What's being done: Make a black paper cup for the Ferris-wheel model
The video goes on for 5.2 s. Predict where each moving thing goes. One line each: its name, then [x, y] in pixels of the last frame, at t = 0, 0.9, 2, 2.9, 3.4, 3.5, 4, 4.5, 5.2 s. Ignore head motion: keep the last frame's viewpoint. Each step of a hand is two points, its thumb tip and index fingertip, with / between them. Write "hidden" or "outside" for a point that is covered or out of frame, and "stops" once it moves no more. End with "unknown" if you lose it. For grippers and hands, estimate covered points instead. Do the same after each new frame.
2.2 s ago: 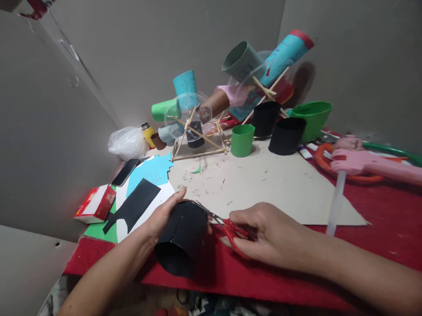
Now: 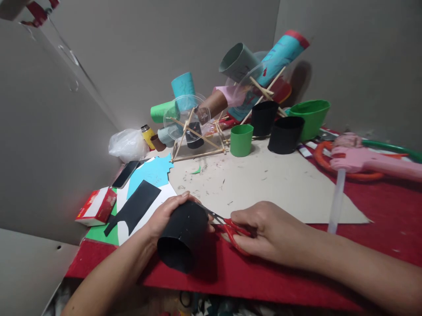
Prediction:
black paper cup: [183, 235] [183, 241] [184, 243] [183, 245] [186, 224] [190, 213] [195, 193] [193, 199] [188, 192]
red-handled scissors: [227, 225] [226, 225] [226, 228] [227, 228] [230, 212] [233, 208] [220, 259] [210, 227] [196, 201]
left hand: [189, 194]/[199, 206] [193, 195]/[206, 218] [189, 192]/[204, 211] [192, 192]/[206, 215] [183, 185]/[203, 202] [178, 183]/[199, 196] [173, 184]/[194, 192] [166, 182]/[199, 196] [162, 186]/[181, 181]
right hand: [234, 234]/[251, 242] [235, 233]/[253, 244] [229, 240]/[252, 244] [234, 237]/[256, 242] [230, 221]/[253, 232] [233, 221]/[253, 231] [211, 272]/[201, 257] [201, 238]/[195, 236] [180, 219]/[189, 210]

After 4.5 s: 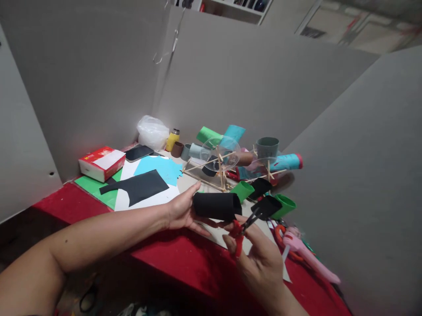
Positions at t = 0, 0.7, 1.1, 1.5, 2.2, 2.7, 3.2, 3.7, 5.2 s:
black paper cup: [217, 205] [214, 199] [209, 195] [194, 191] [194, 219] [201, 227] [201, 207] [206, 196] [215, 201]
red-handled scissors: [242, 229] [244, 208] [251, 213] [254, 211] [230, 217] [224, 229] [232, 218] [287, 211] [288, 214]
left hand: [200, 181]/[221, 206] [195, 182]/[208, 188] [192, 181]/[203, 195] [194, 183]/[207, 195] [205, 190]/[219, 216] [212, 194]/[216, 222] [197, 191]/[210, 206] [194, 188]/[207, 200] [223, 211]/[217, 199]
right hand: [224, 234]/[224, 230] [225, 213]/[220, 211] [229, 218]/[220, 205] [241, 213]/[230, 213] [223, 225]/[230, 236] [224, 239]/[232, 247] [224, 226]/[238, 236] [264, 212]/[252, 209] [267, 208]/[255, 199]

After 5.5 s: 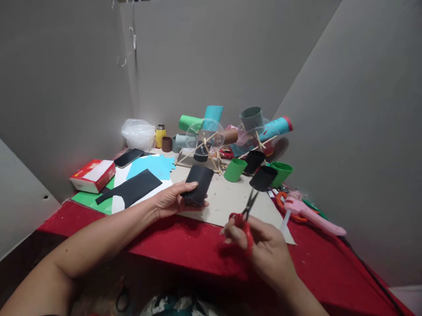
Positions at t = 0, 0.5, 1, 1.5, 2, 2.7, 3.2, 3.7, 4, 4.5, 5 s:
black paper cup: [198, 184] [199, 191] [196, 193] [195, 191] [195, 189] [192, 184] [198, 184] [197, 181] [197, 177] [192, 178] [190, 179]
red-handled scissors: [245, 219] [225, 234] [221, 218] [222, 217] [218, 221] [216, 223] [230, 196] [229, 193] [241, 191] [220, 195] [207, 194]
left hand: [198, 183]/[201, 187] [198, 180]/[207, 196] [195, 180]/[203, 191] [192, 176]/[200, 184] [191, 174]/[196, 181] [188, 173]/[190, 177] [193, 180]/[198, 180] [200, 188]/[205, 185] [195, 179]/[200, 179] [190, 175]/[199, 179] [184, 172]/[197, 180]
right hand: [227, 225]/[229, 235] [219, 243]/[240, 261] [220, 229]/[237, 239] [219, 227]/[236, 238] [216, 230]/[233, 242] [217, 233]/[230, 245] [217, 201]/[217, 192] [217, 199]/[217, 190] [227, 197]/[224, 189] [221, 204]/[221, 198] [211, 204]/[212, 194]

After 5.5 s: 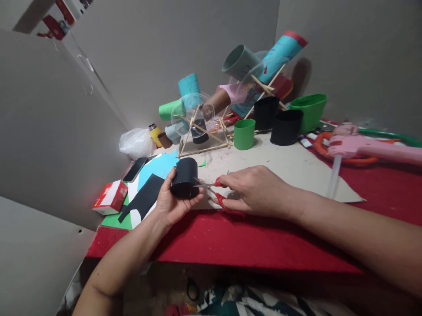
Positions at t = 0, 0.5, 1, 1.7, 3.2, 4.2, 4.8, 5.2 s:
black paper cup: [185, 178] [189, 179] [190, 179] [191, 179] [192, 181] stops
red-handled scissors: [212, 188] [211, 190] [212, 191] [214, 192] [216, 192] [217, 192] stops
left hand: [176, 170]/[195, 174] [179, 170]/[200, 175] [182, 171]/[202, 175] [183, 171]/[203, 176] [186, 173]/[200, 178] [188, 173]/[198, 177] stops
right hand: [219, 196]/[222, 188] [217, 199]/[223, 190] [218, 201]/[224, 194] [220, 200]/[229, 196] [225, 196]/[234, 193] [225, 198]/[234, 194] stops

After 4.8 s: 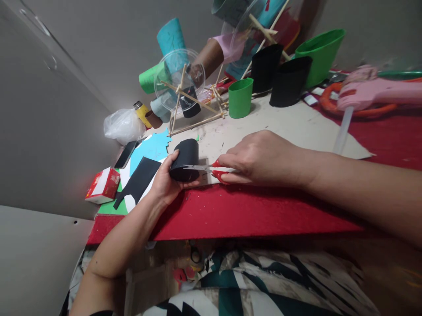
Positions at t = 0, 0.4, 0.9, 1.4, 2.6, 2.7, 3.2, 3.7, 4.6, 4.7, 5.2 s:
red-handled scissors: [210, 169] [211, 170] [211, 170] [212, 171] [212, 172] [212, 172] [211, 172] [211, 173] [225, 126] [223, 126] [210, 127]
right hand: [219, 172]/[228, 168] [221, 172]/[228, 169] [221, 173]/[230, 169] [220, 174]/[230, 170] [220, 176]/[228, 171] [221, 176]/[229, 171] [221, 175]/[230, 171] [220, 177]/[229, 172] [209, 144]/[232, 150] [206, 141]/[221, 149] [189, 141]/[197, 144]

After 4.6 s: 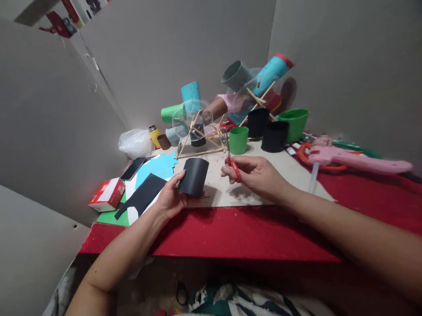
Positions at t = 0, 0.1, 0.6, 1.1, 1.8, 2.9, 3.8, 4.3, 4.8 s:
black paper cup: [194, 177] [194, 179] [195, 184] [200, 180] [203, 182] [203, 184] [192, 159] [201, 178] [201, 178]
red-handled scissors: [231, 161] [230, 161] [221, 160] [206, 170] [230, 152] [227, 153] [234, 150] [231, 154] [226, 161]
left hand: [187, 172]/[196, 174] [187, 172]/[197, 176] [188, 177]/[200, 178] [184, 170]/[185, 166] [192, 173]/[191, 155] [207, 187]/[204, 189] [192, 174]/[194, 176] [181, 168]/[180, 154] [185, 165]/[177, 150]
right hand: [218, 172]/[234, 179] [217, 169]/[226, 177] [205, 167]/[209, 170] [205, 175]/[214, 178] [224, 156]/[227, 166] [219, 158]/[222, 163] [225, 146]/[219, 155] [220, 158]/[219, 159] [219, 166]/[219, 162]

